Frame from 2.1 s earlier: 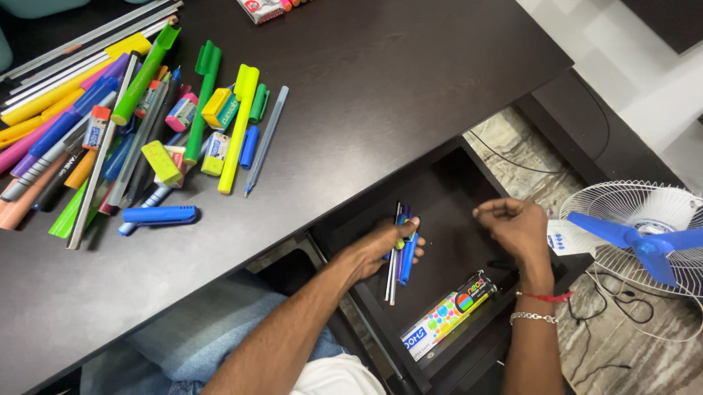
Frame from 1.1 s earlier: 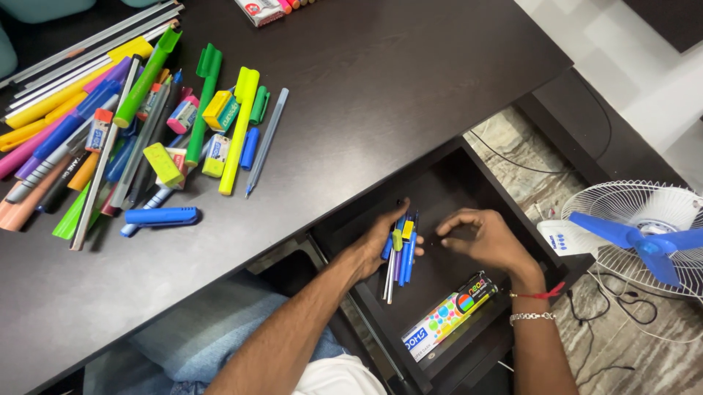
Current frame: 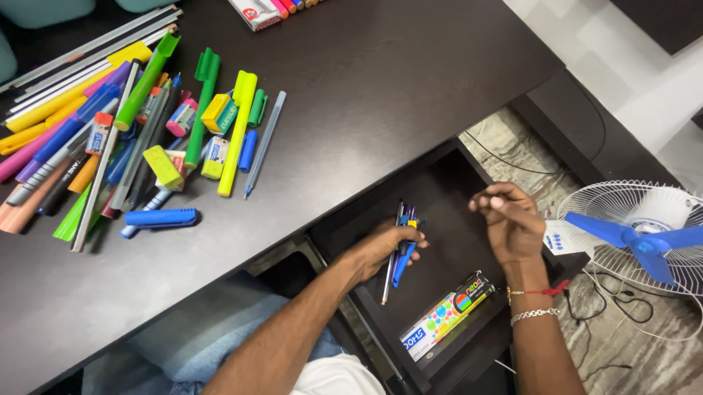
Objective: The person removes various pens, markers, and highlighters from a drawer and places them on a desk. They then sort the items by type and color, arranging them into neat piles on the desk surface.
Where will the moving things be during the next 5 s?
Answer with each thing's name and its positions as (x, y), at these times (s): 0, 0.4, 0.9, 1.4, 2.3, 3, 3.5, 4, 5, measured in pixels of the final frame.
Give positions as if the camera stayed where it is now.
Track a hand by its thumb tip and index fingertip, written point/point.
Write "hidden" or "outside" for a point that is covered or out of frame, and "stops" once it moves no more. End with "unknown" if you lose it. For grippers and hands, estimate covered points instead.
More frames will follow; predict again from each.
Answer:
handful of pens, pencils and erasers: (403, 244) (427, 211) (427, 197) (107, 122) outside hidden hidden hidden hidden
colorful DOMS neon pencil box: (447, 315) (447, 315) (447, 315) (447, 315) (447, 315) (447, 315) (447, 315) (447, 315) (443, 330)
pile of colorful pens, markers and erasers: (139, 146) (139, 146) (139, 146) (139, 146) (139, 146) (147, 152) (133, 151) (119, 156) (119, 156)
left hand: (420, 234)/(420, 236) (455, 221)/(447, 198) (470, 220)/(421, 146) (142, 112)/(103, 83) (4, 159)/outside (37, 137)/outside (19, 132)/outside (183, 285)/(183, 251) (413, 291)/(409, 260)
right hand: (499, 201)/(491, 190) (480, 208)/(466, 179) (468, 238)/(456, 170) (238, 161)/(213, 95) (34, 178)/(133, 89) (60, 192)/(107, 99) (53, 192)/(101, 95) (365, 295)/(359, 276) (476, 317)/(459, 302)

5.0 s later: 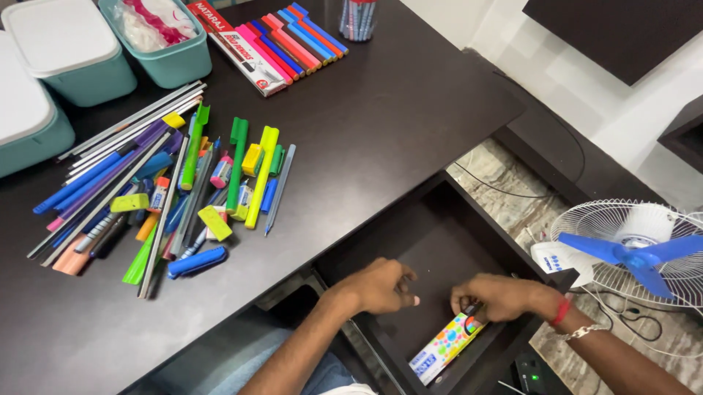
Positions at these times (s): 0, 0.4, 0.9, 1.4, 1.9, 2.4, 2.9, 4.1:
colorful DOMS neon pencil box: (448, 342) (452, 285) (443, 269) (394, 247) (187, 200) (56, 164) (72, 131) (258, 51)
dark wooden desk drawer: (442, 287) (442, 287) (444, 291) (435, 285) (385, 256) (401, 223) hidden hidden
left hand: (414, 303)/(410, 276) (427, 299)/(428, 279) (408, 279)/(403, 267) (370, 266)/(374, 249) (221, 237)/(234, 214) (111, 209)/(132, 183) (96, 176)/(122, 160) (12, 136)/outside
right hand: (477, 328)/(460, 315) (480, 278)/(472, 249) (529, 349)/(510, 309) (493, 309)/(498, 295) (433, 247)/(442, 244) (412, 220)/(412, 213) (414, 195)/(417, 201) (259, 22)/(262, 17)

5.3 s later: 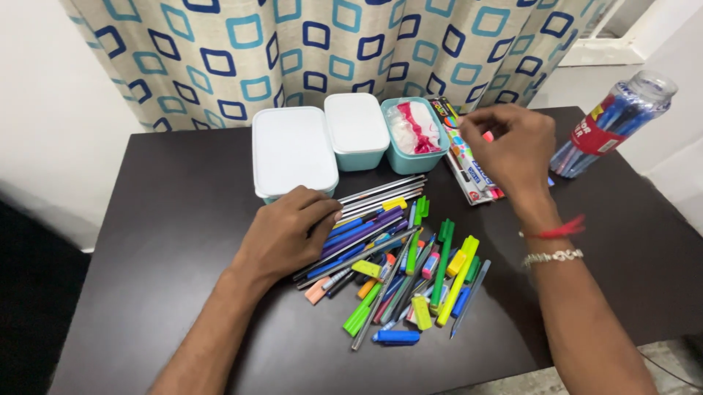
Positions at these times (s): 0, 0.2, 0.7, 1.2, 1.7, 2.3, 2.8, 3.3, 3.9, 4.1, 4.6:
pile of colorful pens, markers and erasers: (398, 269) (398, 269) (380, 280) (388, 278) (402, 277) (424, 272) (428, 279) stops
bunch of silver-black pencils: (379, 193) (379, 193) (379, 193) (379, 193) (379, 193) (391, 194) (372, 207) (285, 249) (182, 237) (187, 212) (196, 213)
left hand: (336, 216)/(337, 207) (328, 216)/(335, 205) (323, 219)/(336, 211) (333, 228)/(344, 212) (320, 235)/(347, 205) (366, 217)/(374, 202) (340, 225)/(353, 208) (263, 294)/(265, 262) (188, 278)/(180, 276) (201, 245)/(193, 243) (232, 238)/(215, 235)
right hand: (460, 123)/(466, 117) (390, 225)/(395, 187) (360, 328)/(353, 239) (363, 324)/(357, 233) (353, 329)/(353, 240) (387, 314)/(384, 236) (395, 282)/(398, 220) (389, 285)/(391, 221) (388, 275)/(391, 224) (390, 270)/(393, 233) (391, 273)/(392, 238)

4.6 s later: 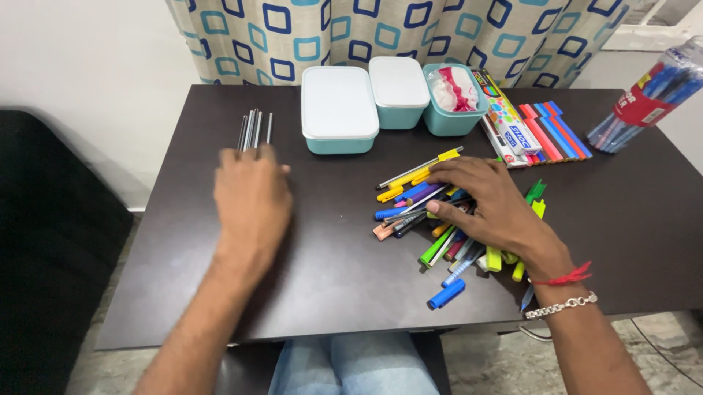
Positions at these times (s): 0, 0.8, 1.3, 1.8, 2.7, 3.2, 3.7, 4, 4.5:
bunch of silver-black pencils: (253, 145) (228, 146) stops
silver-black striped pencil: (420, 168) (406, 176) (297, 223) (277, 175) (260, 144) (260, 144) (260, 144) hidden hidden
silver-black striped pencil: hidden hidden hidden (410, 213) (416, 207) (423, 150) (375, 172) (276, 138) (264, 169)
left hand: (284, 169)/(269, 165) (356, 198)/(349, 204) (271, 275)/(264, 278) (270, 214)/(257, 222) (355, 177)/(350, 168) (348, 158)/(346, 146) (357, 150)/(359, 138) (286, 97)/(294, 85) (282, 134)/(269, 125)
right hand: (429, 210)/(431, 181) (431, 212)/(432, 183) (428, 211)/(429, 181) (427, 212)/(428, 180) (429, 215)/(426, 195) (438, 161)/(437, 150) (377, 170)/(378, 165) (392, 191)/(391, 175) (425, 223)/(415, 197)

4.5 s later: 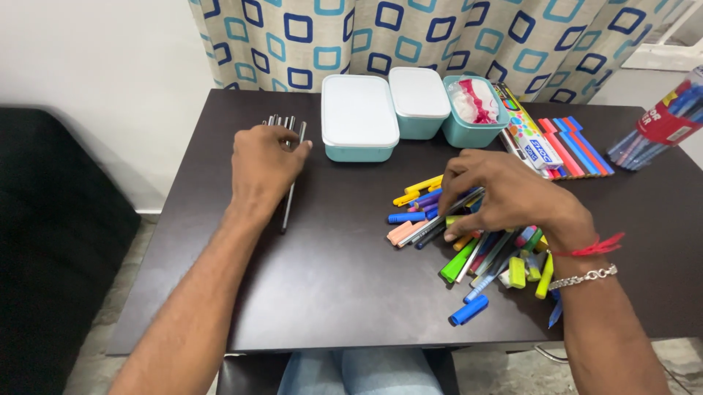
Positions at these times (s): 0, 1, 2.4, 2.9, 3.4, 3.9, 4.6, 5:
silver-black striped pencil: (293, 178) (305, 188) (305, 188) (305, 188) (305, 188) (305, 188) (305, 188) hidden
silver-black striped pencil: (439, 218) (443, 216) (295, 169) (300, 188) (305, 174) (303, 170) (299, 163) hidden
silver-black striped pencil: (477, 248) (477, 248) (477, 248) (480, 247) (478, 243) (509, 165) (413, 191) (351, 131)
left hand: (307, 143)/(294, 134) (340, 143)/(337, 139) (295, 174)/(284, 171) (306, 189)/(290, 188) (308, 177)/(287, 176) (344, 149)/(325, 157) (405, 206)/(400, 188) (347, 142)/(344, 134)
right hand: (450, 238)/(439, 212) (450, 225)/(439, 214) (473, 227)/(460, 204) (488, 260)/(460, 235) (476, 258)/(456, 240) (513, 157)/(520, 139) (431, 176)/(449, 169) (442, 150)/(452, 149)

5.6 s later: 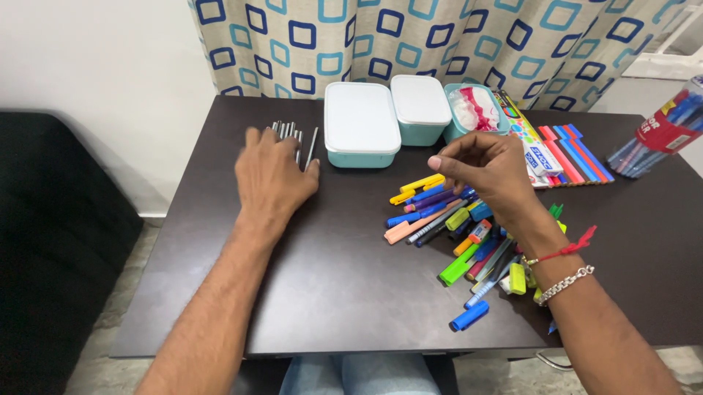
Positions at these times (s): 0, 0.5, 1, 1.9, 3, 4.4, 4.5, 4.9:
pile of colorful pens, markers and erasers: (478, 239) (478, 239) (478, 239) (494, 241) (416, 248) (390, 241) (391, 241) (400, 240)
bunch of silver-black pencils: (282, 134) (281, 141) (283, 143) (282, 159) stops
gray-blue ballpoint pen: (552, 327) (552, 327) (552, 327) (552, 327) (552, 327) (534, 259) (537, 248) (492, 217)
left hand: (313, 167)/(295, 151) (303, 165)/(293, 135) (305, 168)/(300, 139) (446, 225)/(444, 177) (438, 256)/(396, 202) (475, 303)/(482, 264) (480, 307)/(483, 257) (420, 204)/(408, 187)
right hand: (434, 163)/(441, 163) (435, 164)/(442, 164) (449, 158)/(457, 154) (548, 220)/(563, 192) (439, 274)/(433, 212) (524, 261)/(522, 250) (516, 243)/(519, 236) (475, 219)/(474, 202)

